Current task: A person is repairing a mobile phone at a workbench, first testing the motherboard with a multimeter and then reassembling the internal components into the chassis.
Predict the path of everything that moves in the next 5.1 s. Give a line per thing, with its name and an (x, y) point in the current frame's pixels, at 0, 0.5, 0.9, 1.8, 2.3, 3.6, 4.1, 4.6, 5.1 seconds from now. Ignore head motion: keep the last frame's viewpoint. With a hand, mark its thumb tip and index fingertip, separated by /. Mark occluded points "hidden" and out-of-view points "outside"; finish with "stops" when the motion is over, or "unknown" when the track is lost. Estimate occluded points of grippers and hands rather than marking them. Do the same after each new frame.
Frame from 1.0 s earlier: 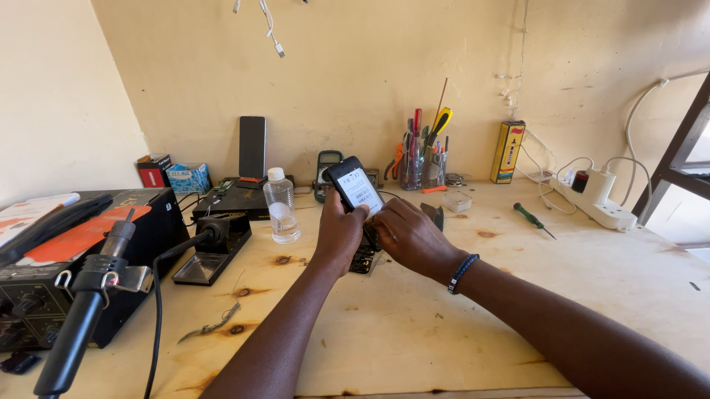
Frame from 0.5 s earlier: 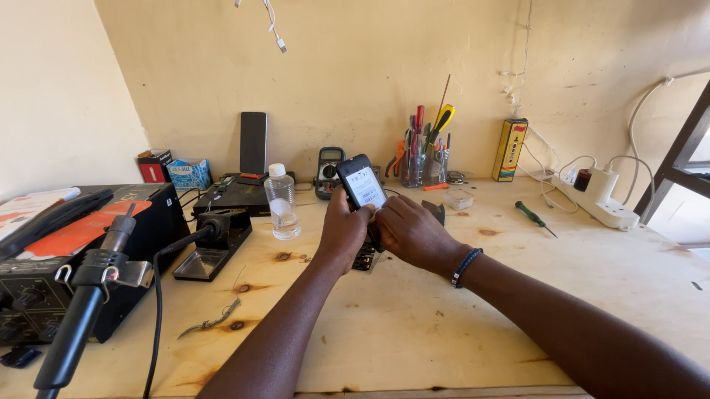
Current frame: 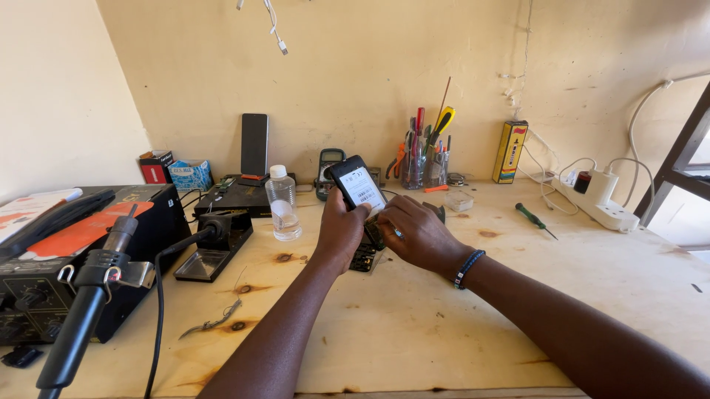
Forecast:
opened black mobile phone with lit screen and exposed circuit board: (362, 197) (367, 197) (371, 196) (349, 194) (348, 194) (342, 197) (344, 204) (341, 199) (347, 206)
left hand: (369, 203)/(352, 181) (376, 204)/(361, 183) (380, 207)/(370, 186) (350, 192)/(335, 173) (348, 193)/(333, 175) (354, 202)/(328, 176) (355, 206)/(341, 184) (351, 202)/(337, 188) (355, 204)/(342, 194)
right hand: (383, 218)/(381, 223) (384, 220)/(382, 225) (390, 225)/(384, 229) (382, 233)/(387, 239) (376, 226)/(373, 225) (375, 262)/(368, 266) (375, 265)/(369, 264) (400, 217)/(390, 207) (401, 198)/(389, 195)

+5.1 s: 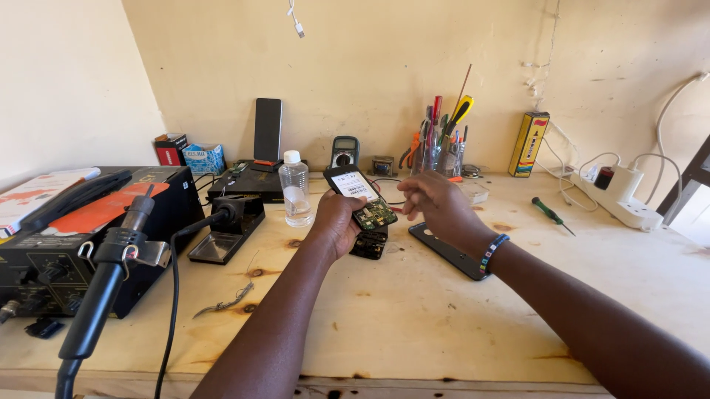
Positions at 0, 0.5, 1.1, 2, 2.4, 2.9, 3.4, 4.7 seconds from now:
right hand: (416, 191)/(404, 187) (398, 208)/(388, 211) (391, 223)/(379, 219) (391, 223)/(378, 214) stops

